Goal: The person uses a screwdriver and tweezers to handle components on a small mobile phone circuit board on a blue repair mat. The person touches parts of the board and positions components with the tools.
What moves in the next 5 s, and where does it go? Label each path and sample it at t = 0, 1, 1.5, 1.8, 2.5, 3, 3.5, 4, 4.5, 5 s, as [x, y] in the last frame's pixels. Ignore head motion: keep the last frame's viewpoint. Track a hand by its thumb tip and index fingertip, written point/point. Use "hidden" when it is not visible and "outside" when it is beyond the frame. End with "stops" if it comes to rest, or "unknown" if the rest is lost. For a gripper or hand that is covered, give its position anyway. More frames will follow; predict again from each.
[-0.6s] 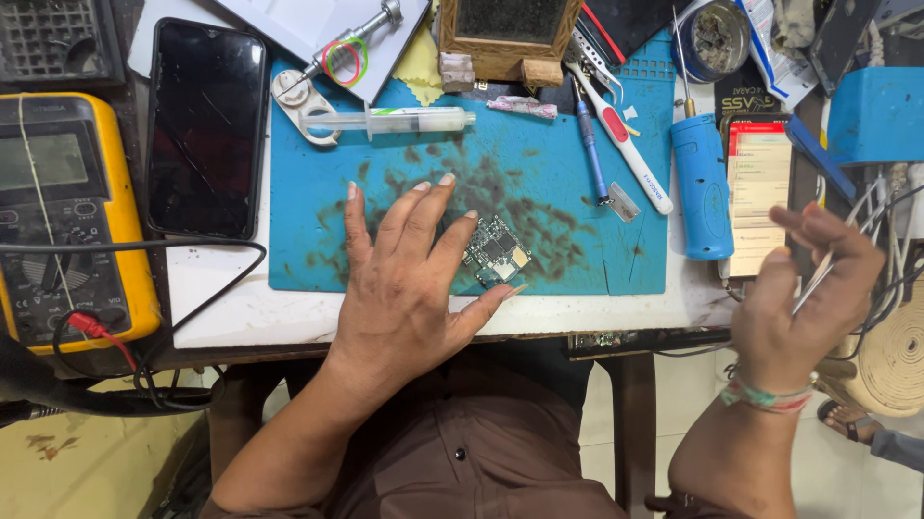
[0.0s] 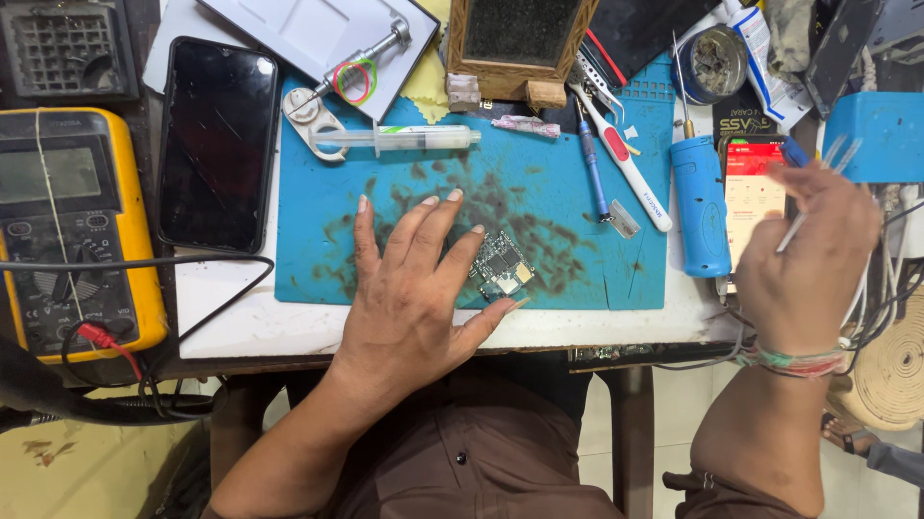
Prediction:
silver metal tweezers: [814, 195] [834, 203] [856, 258] [834, 280] [827, 256] [824, 194] [827, 195] [823, 201] [859, 269] [826, 211]
right hand: [780, 219]/[782, 185] [799, 230]/[803, 202] [818, 258]/[819, 223] [794, 279]/[806, 250] [785, 260]/[812, 222] [782, 227]/[793, 193] [782, 225]/[796, 192] [772, 233]/[783, 189] [822, 273]/[833, 237] [792, 235]/[800, 208]

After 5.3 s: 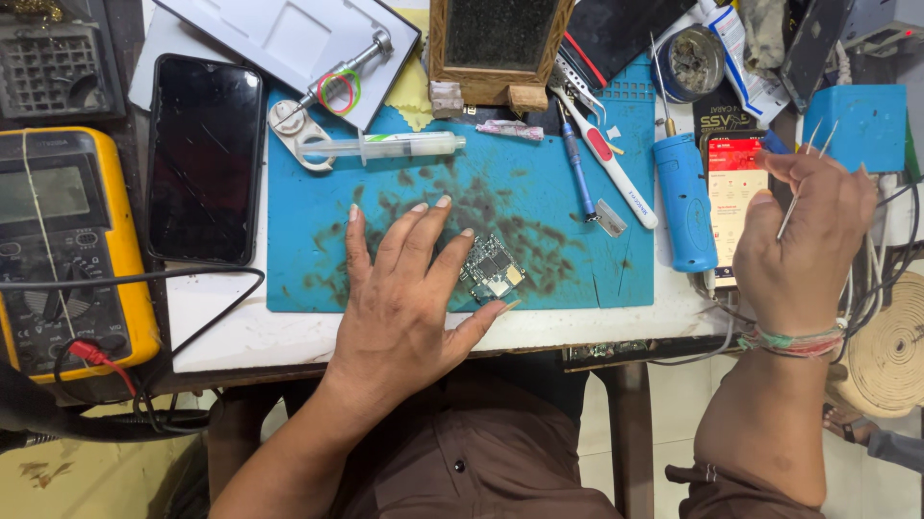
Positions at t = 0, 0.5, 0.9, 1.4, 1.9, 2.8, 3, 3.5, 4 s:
silver metal tweezers: [804, 180] [816, 213] [798, 194] [810, 192] [813, 185] [830, 198] [824, 193] [837, 225] [613, 305]
right hand: [776, 212]/[779, 190] [780, 233]/[788, 198] [756, 214]/[767, 176] [769, 213]/[782, 179] [775, 224]/[780, 189] [792, 227]/[802, 194] [785, 218]/[791, 185] [793, 239]/[812, 197] [614, 309]/[617, 269]

